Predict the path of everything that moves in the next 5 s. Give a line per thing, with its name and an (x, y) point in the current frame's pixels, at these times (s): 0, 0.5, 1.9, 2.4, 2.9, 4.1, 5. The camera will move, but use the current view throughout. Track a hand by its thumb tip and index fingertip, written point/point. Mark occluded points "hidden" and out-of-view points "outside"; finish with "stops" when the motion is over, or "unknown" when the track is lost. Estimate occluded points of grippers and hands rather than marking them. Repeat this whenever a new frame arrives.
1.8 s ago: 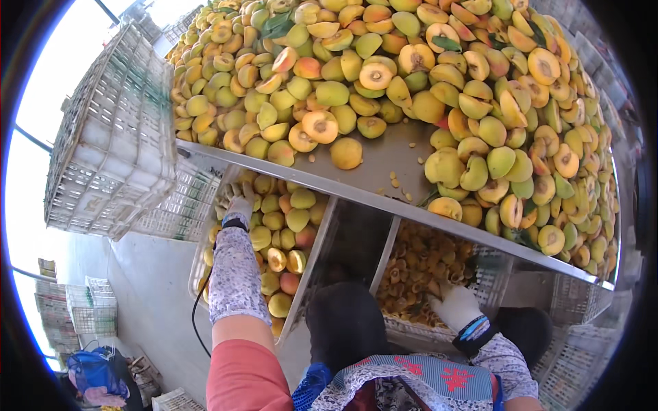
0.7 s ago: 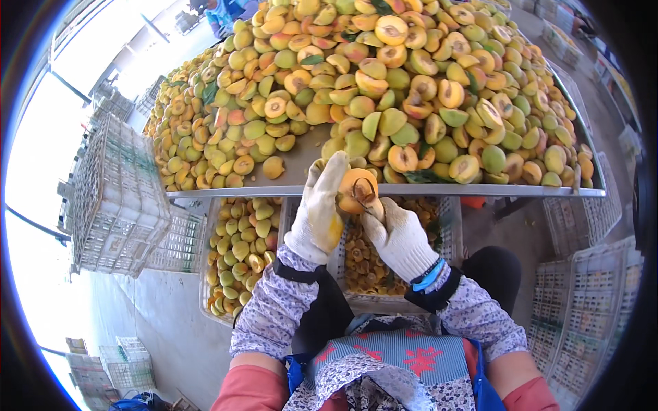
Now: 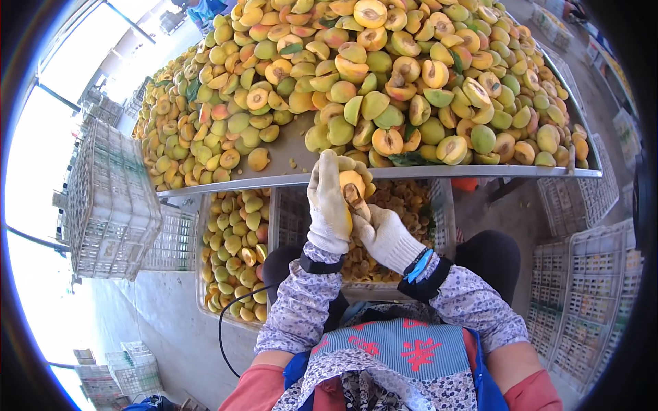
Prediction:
wooden-handled pitting knife: (359, 204) (352, 216) (367, 242) (366, 237) (366, 200) (365, 202) (362, 205)
yellow-green peach half: (322, 139) (322, 139) (322, 139) (313, 138) (302, 136) (359, 177) (359, 185)
left hand: (324, 152)/(347, 164) (352, 154)/(370, 187) (229, 201)/(218, 202) (323, 138)/(303, 119) (292, 133)/(301, 122) (334, 149)/(366, 161) (328, 149)/(376, 161)
right hand: (352, 217)/(356, 220) (360, 219)/(369, 257) (364, 254)/(372, 243) (364, 249)/(375, 239) (362, 215)/(369, 204) (355, 208)/(356, 229) (369, 208)/(374, 248)

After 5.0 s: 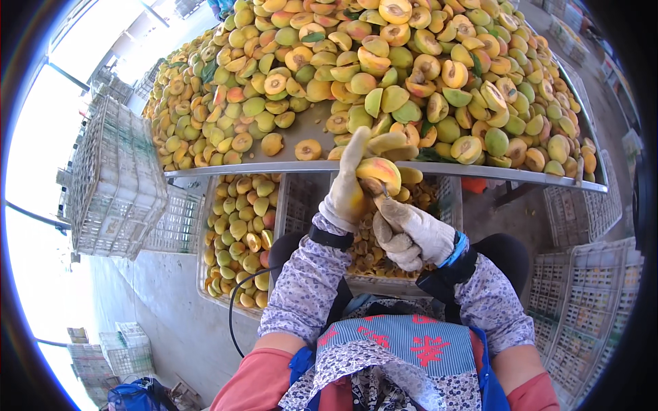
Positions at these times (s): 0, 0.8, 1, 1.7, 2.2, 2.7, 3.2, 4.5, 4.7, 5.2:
wooden-handled pitting knife: (379, 195) (400, 216) (392, 226) (383, 244) (376, 231) (375, 182) (383, 184) (382, 194) (383, 196) (387, 205)
yellow-green peach half: (378, 175) (290, 163) (237, 202) hidden hidden hidden hidden hidden hidden hidden
orange-yellow peach half: (272, 144) (272, 144) (272, 144) (272, 144) (277, 142) (317, 141) (371, 168) (373, 176) (375, 177) (382, 187)
left hand: (351, 136)/(397, 153) (253, 153)/(280, 148) (219, 190)/(235, 184) (252, 181)/(247, 184) (270, 140)/(257, 143) (298, 128)/(320, 117) (346, 134)/(371, 140) (358, 146)/(378, 153) (361, 147)/(382, 157) (378, 163)/(390, 172)
right hand: (386, 198)/(388, 239) (397, 225)/(405, 217) (389, 235)/(399, 227) (377, 251)/(389, 243) (372, 242)/(383, 232) (370, 197)/(379, 191) (376, 198)/(386, 197) (375, 206)/(388, 207) (377, 209)/(391, 208) (382, 219)/(395, 217)

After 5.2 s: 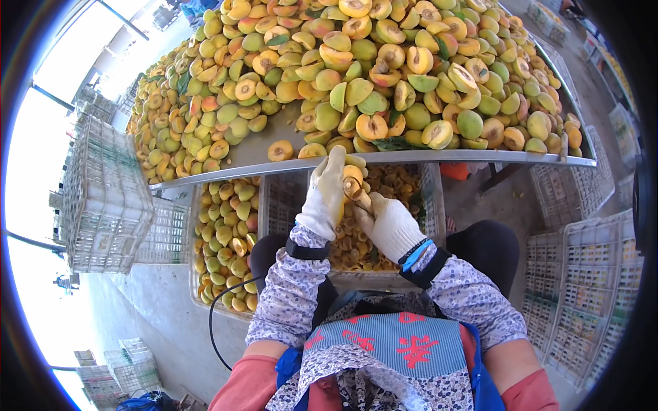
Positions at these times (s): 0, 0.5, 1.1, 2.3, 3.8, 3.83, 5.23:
wooden-handled pitting knife: (361, 198) (365, 191) (362, 195) (368, 207) (387, 228) (386, 228) (343, 175)
orange-yellow peach half: (352, 181) (351, 177) (346, 180) (397, 167) hidden hidden hidden
orange peach half: (281, 151) (281, 151) (281, 151) (281, 151) (281, 151) (281, 151) (314, 159)
left hand: (345, 157)/(359, 165) (336, 151)/(355, 149) (323, 147)/(358, 159) (377, 154)/(381, 182) (196, 283)/(187, 284) (196, 284)/(187, 285) (306, 139)/(303, 137)
right hand: (356, 213)/(371, 210) (357, 203)/(360, 204) (357, 206)/(362, 206) (367, 207)/(379, 233) (383, 237)/(392, 227) (383, 239)/(392, 228) (335, 188)/(345, 183)

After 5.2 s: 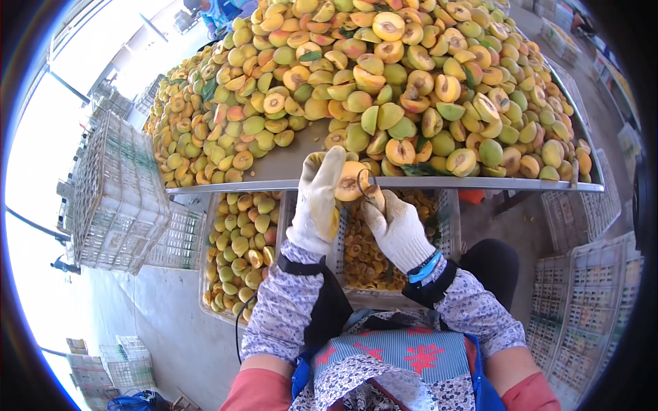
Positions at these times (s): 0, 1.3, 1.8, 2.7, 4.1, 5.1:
wooden-handled pitting knife: (373, 196) (364, 226) (393, 246) (376, 257) (385, 193) (379, 212)
orange peach half: (351, 181) (362, 208) (266, 205) hidden hidden hidden
large yellow peach half: (317, 108) (317, 108) (317, 108) (317, 108) (363, 172) (366, 198)
left hand: (342, 160)/(338, 157) (358, 166)/(366, 191) (241, 181)/(261, 178) (215, 202)/(207, 198) (336, 151)/(356, 145) (358, 165)/(373, 169)
right hand: (365, 209)/(374, 204) (362, 226)/(360, 266) (392, 253)/(394, 248) (373, 267)/(383, 259) (381, 205)/(386, 199) (375, 222)/(376, 224)

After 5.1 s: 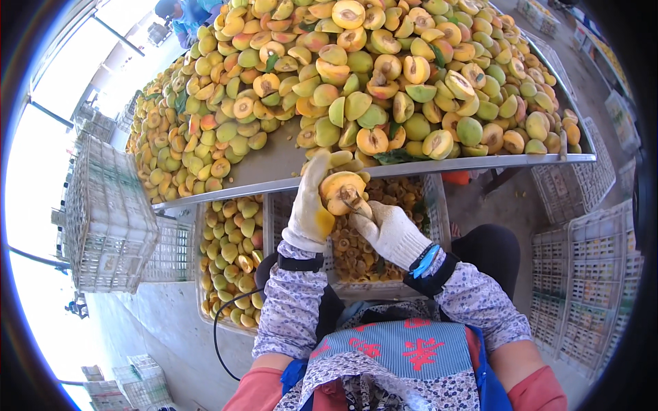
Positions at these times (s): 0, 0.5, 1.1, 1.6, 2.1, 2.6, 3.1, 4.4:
wooden-handled pitting knife: (359, 204) (364, 216) (365, 217) (376, 218) (383, 247) (383, 253) (371, 230) (357, 191)
large yellow peach half: (341, 192) (364, 191) (363, 199) (338, 180) (224, 241) hidden hidden hidden
yellow peach half with pit: (307, 138) (307, 138) (307, 138) (307, 138) (307, 138) (307, 138) (307, 138) (308, 156)
left hand: (328, 160)/(346, 162) (338, 160)/(355, 171) (342, 153)/(370, 174) (297, 147)/(327, 145) (211, 228)/(217, 222) (226, 207)/(223, 207) (212, 211)/(204, 210) (289, 144)/(297, 132)
right hand: (355, 216)/(357, 217) (357, 212)/(366, 245) (369, 218)/(373, 245) (370, 234)/(374, 228) (383, 255)/(395, 248) (380, 263)/(388, 251) (374, 241)/(379, 234) (351, 206)/(362, 198)

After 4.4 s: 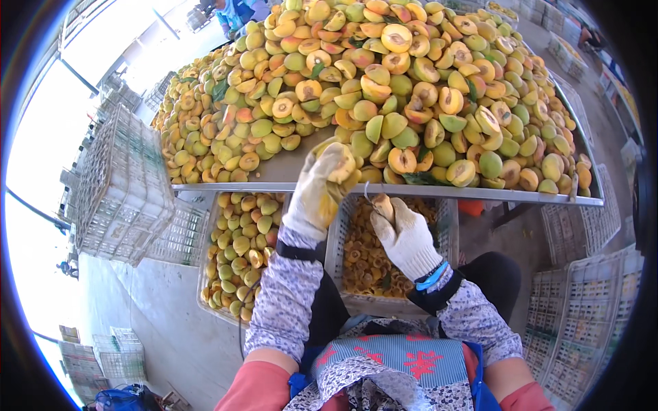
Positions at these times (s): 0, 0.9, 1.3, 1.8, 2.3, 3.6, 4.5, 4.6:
wooden-handled pitting knife: (381, 204) (378, 216) (390, 221) (390, 232) (397, 233) (401, 265) stops
yellow peach half with pit: (340, 164) (366, 194) (386, 195) (401, 198) (377, 185) (220, 300) hidden hidden
left hand: (326, 150)/(333, 140) (353, 168)/(365, 175) (365, 170)/(374, 178) (393, 169)/(403, 190) (352, 156)/(373, 162) (233, 305)/(224, 301) (208, 284)/(198, 288) (220, 283)/(208, 287)
right hand: (374, 217)/(384, 211) (370, 218)/(369, 235) (381, 223)/(378, 239) (396, 224)/(392, 251) (403, 237)/(407, 253) (398, 271)/(405, 260) stops

